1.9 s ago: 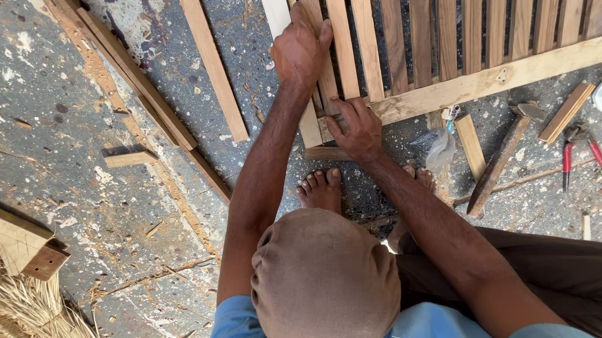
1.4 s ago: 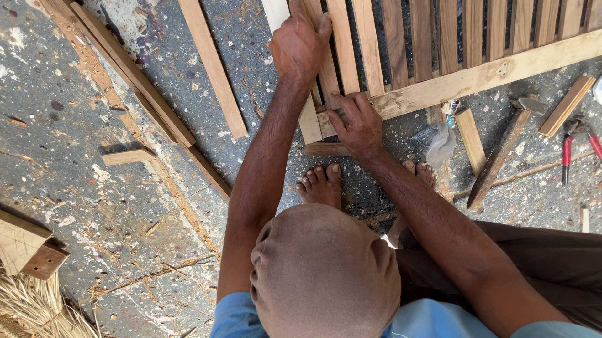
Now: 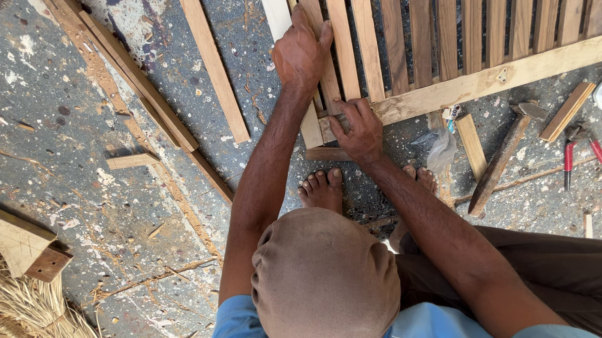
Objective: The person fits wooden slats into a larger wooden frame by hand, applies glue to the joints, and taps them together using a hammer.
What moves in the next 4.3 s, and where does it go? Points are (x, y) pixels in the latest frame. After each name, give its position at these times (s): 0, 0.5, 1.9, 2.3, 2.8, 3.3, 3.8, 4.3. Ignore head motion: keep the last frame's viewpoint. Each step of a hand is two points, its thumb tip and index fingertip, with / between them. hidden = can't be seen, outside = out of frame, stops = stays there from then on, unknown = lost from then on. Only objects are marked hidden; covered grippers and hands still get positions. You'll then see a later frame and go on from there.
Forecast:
short flat reddish-brown wood strip: (328, 153) (325, 152) (308, 107) (288, 91) (261, 134) (289, 173) stops
grooved orange-brown wood block: (567, 112) (567, 112) (567, 112) (567, 112) (567, 112) (567, 112) (567, 112) outside
left hand: (327, 25)/(295, 7) (318, 26)/(290, 10) (320, 124)/(313, 98) (304, 120)/(291, 101) (275, 161)/(257, 148) (253, 171)/(234, 162) (260, 161)/(249, 151) (259, 152)/(250, 143)
right hand: (330, 119)/(337, 101) (329, 152)/(330, 136) (349, 92)/(339, 69) (362, 83)/(354, 74) (472, 84)/(465, 77) unknown

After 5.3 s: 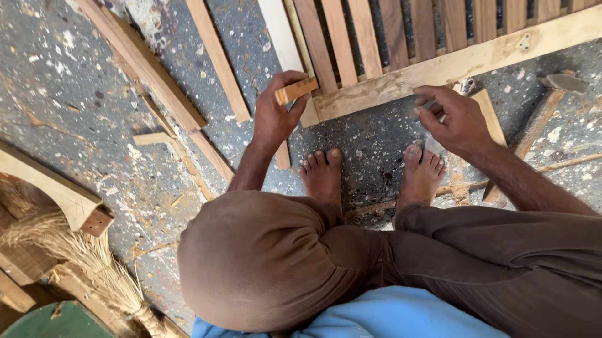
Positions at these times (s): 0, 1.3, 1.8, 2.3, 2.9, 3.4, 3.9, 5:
grooved orange-brown wood block: (296, 90) (306, 95) (304, 95) (313, 100) (315, 100) (309, 101) stops
left hand: (308, 98)/(301, 78) (316, 103)/(312, 83) (319, 99)/(310, 86) (316, 102)/(313, 89) stops
right hand: (419, 113)/(418, 91) (463, 75)/(460, 62) (461, 93)/(455, 80) (463, 92)/(458, 77) (353, 92)/(348, 70) (326, 96)/(331, 68) (326, 94)/(334, 67) (330, 94)/(332, 75)

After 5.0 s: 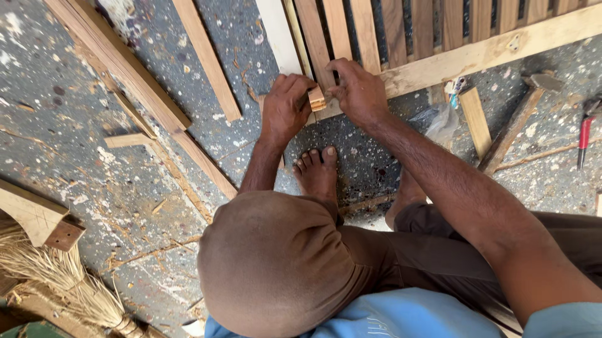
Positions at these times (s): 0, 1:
right hand: (328, 90)/(331, 70) (331, 85)/(331, 57)

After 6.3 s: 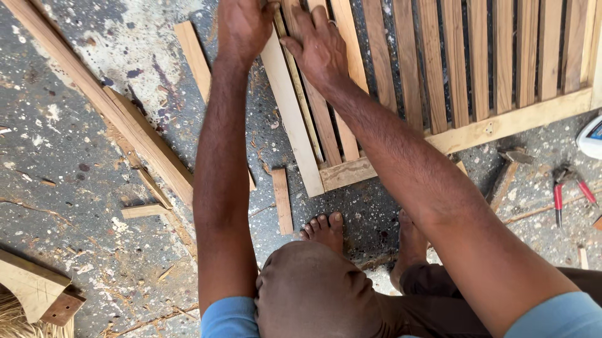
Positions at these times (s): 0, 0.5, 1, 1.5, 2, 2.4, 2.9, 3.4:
grooved orange-brown wood block: hidden hidden (233, 135) (233, 155) (287, 207) (317, 220) (327, 198) (331, 195)
right hand: (284, 42)/(300, 7) (291, 33)/(298, 8) (315, 35)/(317, 3) (520, 116)/(512, 95) (487, 245)/(481, 232) (435, 252)/(439, 233) (420, 255)/(418, 240) (410, 254)/(407, 245)

